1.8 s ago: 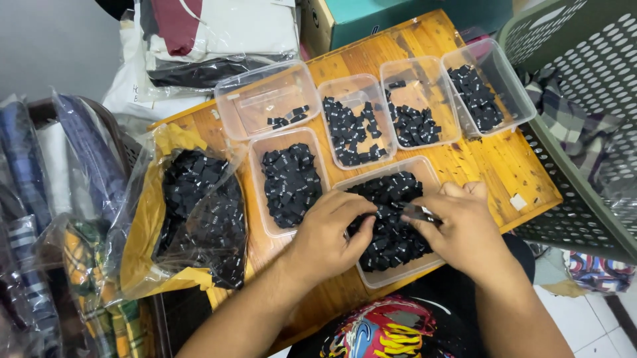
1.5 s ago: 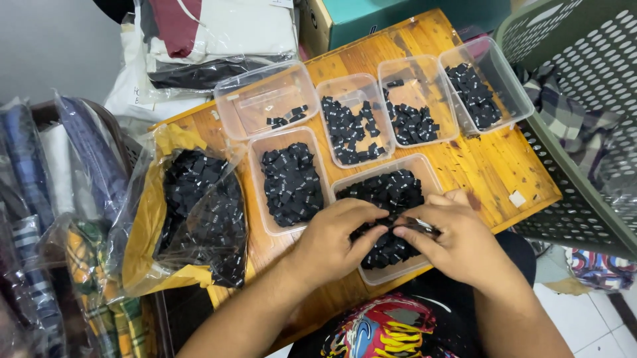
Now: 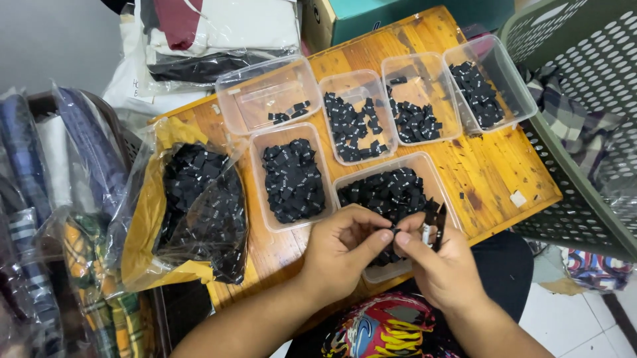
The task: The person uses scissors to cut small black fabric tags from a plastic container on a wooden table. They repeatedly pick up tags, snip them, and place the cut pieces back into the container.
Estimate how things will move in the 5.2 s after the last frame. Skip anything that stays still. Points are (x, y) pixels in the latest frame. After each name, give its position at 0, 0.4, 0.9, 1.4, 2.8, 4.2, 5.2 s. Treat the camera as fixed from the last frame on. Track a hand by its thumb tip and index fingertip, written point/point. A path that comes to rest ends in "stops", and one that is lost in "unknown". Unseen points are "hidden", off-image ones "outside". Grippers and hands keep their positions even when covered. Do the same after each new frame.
black thread snips: (434, 229) (439, 235) (433, 232) (438, 239) (391, 239) (382, 237) (381, 231)
small black fabric tag: (394, 231) (395, 232) (384, 227) (390, 234) (379, 226) (376, 224) (373, 218)
left hand: (390, 234)/(389, 226) (388, 233)/(387, 229) (387, 235)/(378, 218) (387, 240)/(381, 211) (374, 227)/(375, 229) (371, 225)/(372, 227) (368, 218)/(368, 222)
right hand: (399, 236)/(400, 234) (403, 235)/(399, 226) (397, 236)/(395, 235) (402, 239)/(399, 232) (397, 246)/(392, 263) (389, 244)/(378, 249) (389, 238)/(380, 244)

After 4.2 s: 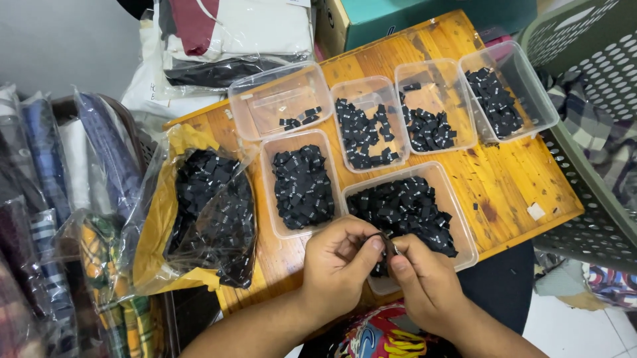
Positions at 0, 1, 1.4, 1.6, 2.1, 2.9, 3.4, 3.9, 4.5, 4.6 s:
black thread snips: (390, 250) (390, 244) (390, 242) (388, 243) (393, 239) (416, 225) (417, 220) (419, 224) (426, 237) (426, 236)
small black fabric tag: (384, 238) (382, 232) (383, 230) (382, 230) (386, 229) (391, 231) (390, 224) (382, 216) (388, 231) (390, 232)
left hand: (379, 239)/(379, 241) (376, 232)/(376, 236) (377, 234)/(378, 236) (377, 233)/(379, 235) (378, 230)/(380, 230) (397, 243)/(387, 217) (381, 226)/(380, 222) (372, 223)/(372, 217) (389, 239)/(383, 221) (392, 241)/(385, 230)
right hand: (398, 258)/(386, 261) (398, 251)/(388, 256) (397, 250)/(383, 250) (396, 250)/(384, 249) (405, 243)/(396, 256) (401, 229)/(396, 236) (406, 227)/(393, 218) (399, 224)/(396, 211) (403, 238)/(397, 230) (404, 237)/(398, 232)

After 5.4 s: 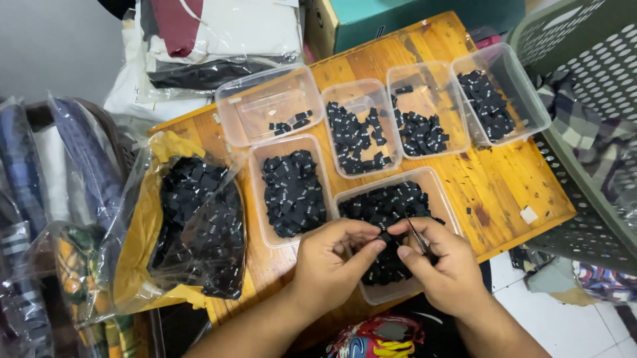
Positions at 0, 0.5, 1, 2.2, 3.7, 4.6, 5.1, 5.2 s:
black thread snips: (420, 241) (425, 241) (416, 240) (461, 261) (427, 246) (428, 247) (430, 247) (437, 246)
small black fabric tag: (385, 236) (391, 238) (390, 238) (433, 239) (425, 239) stops
left hand: (381, 244)/(378, 230) (389, 246)/(387, 230) (388, 242)/(386, 232) (425, 242)/(428, 242) (419, 241)/(422, 241) (422, 243)/(425, 244) (421, 242)/(422, 237) (419, 240)/(424, 235)
right hand: (402, 248)/(393, 232) (401, 244)/(398, 238) (398, 245)/(394, 240) (455, 268)/(450, 241) (435, 259)/(422, 253) (437, 258)/(425, 260) (441, 256)/(425, 260) (445, 258)/(427, 260)

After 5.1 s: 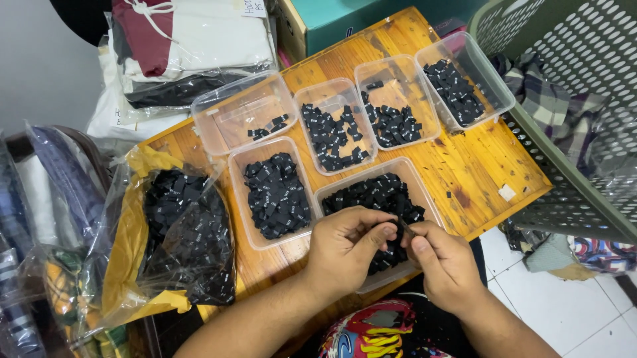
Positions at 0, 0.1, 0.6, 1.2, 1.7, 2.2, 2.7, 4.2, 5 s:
black thread snips: (407, 231) (413, 230) (434, 212) (463, 210) (413, 211) (367, 209) (415, 195) (441, 199) (427, 205)
small black fabric tag: hidden hidden hidden hidden hidden hidden (370, 211) (385, 214) hidden
left hand: (393, 226)/(394, 221) (391, 224)/(395, 219) (268, 216)/(279, 219) (346, 227)/(355, 225) (350, 220)/(358, 217) (339, 205)/(343, 205) (362, 215)/(362, 192) (368, 217)/(367, 191) (362, 213)/(365, 190)
right hand: (417, 238)/(404, 245) (421, 240)/(406, 244) (442, 223)/(420, 221) (438, 207)/(452, 217) (389, 212)/(409, 214) (376, 225)/(382, 211) (380, 216)/(410, 212) (392, 218)/(429, 218) (400, 219)/(426, 230)

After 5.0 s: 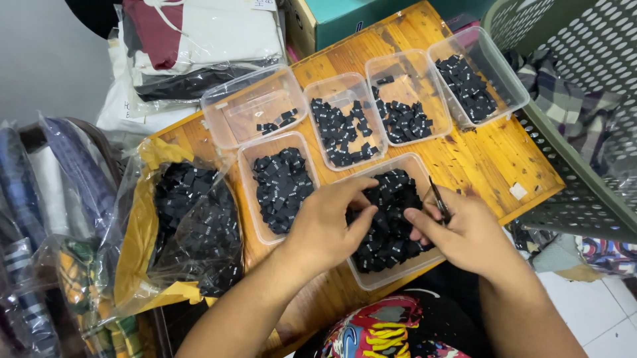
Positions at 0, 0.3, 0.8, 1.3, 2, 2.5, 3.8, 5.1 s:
black thread snips: (439, 202) (415, 190) (368, 202) (413, 187) (399, 203) hidden hidden (446, 187)
left hand: (373, 209)/(376, 185) (353, 185)/(364, 175) (341, 176)/(349, 160) (341, 175)/(348, 159) (346, 180)/(357, 171) (339, 176)/(351, 171) (352, 188)/(364, 183) (373, 200)/(382, 190)
right hand: (410, 215)/(437, 227) (398, 205)/(415, 196) (384, 242)/(384, 212) (402, 215)/(414, 191) (383, 244)/(385, 187) (400, 221)/(396, 194) (387, 228)/(406, 220) (396, 217)/(435, 204)

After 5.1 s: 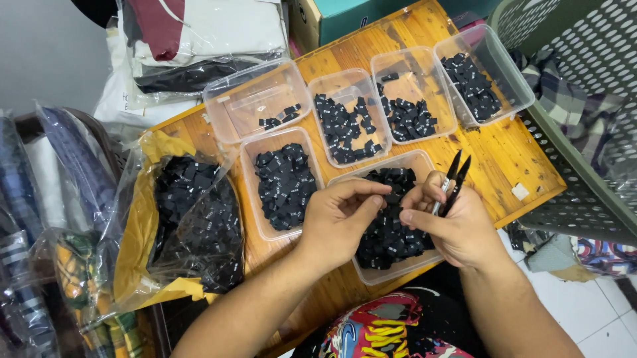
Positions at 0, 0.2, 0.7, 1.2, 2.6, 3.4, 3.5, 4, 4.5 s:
black thread snips: (452, 186) (457, 189) (470, 187) (468, 211) (470, 203) (457, 220) (457, 219) (466, 211) (469, 217)
small black fabric tag: (392, 200) (393, 202) (396, 206) (400, 211) (403, 219) (396, 227) (397, 227) (396, 213) (402, 225)
left hand: (379, 198)/(388, 188) (381, 198)/(387, 188) (384, 205)/(386, 193) (390, 207)/(401, 202) (378, 218)/(392, 202) (400, 233)/(394, 204) (399, 233)/(395, 204) (395, 217)/(393, 215) (398, 227)/(399, 225)
right hand: (400, 215)/(440, 203) (410, 216)/(447, 207) (417, 213)/(458, 205) (402, 215)/(450, 221) (412, 220)/(456, 216) (407, 229)/(448, 231) (406, 228)/(447, 230) (409, 219)/(447, 224) (410, 226)/(450, 228)

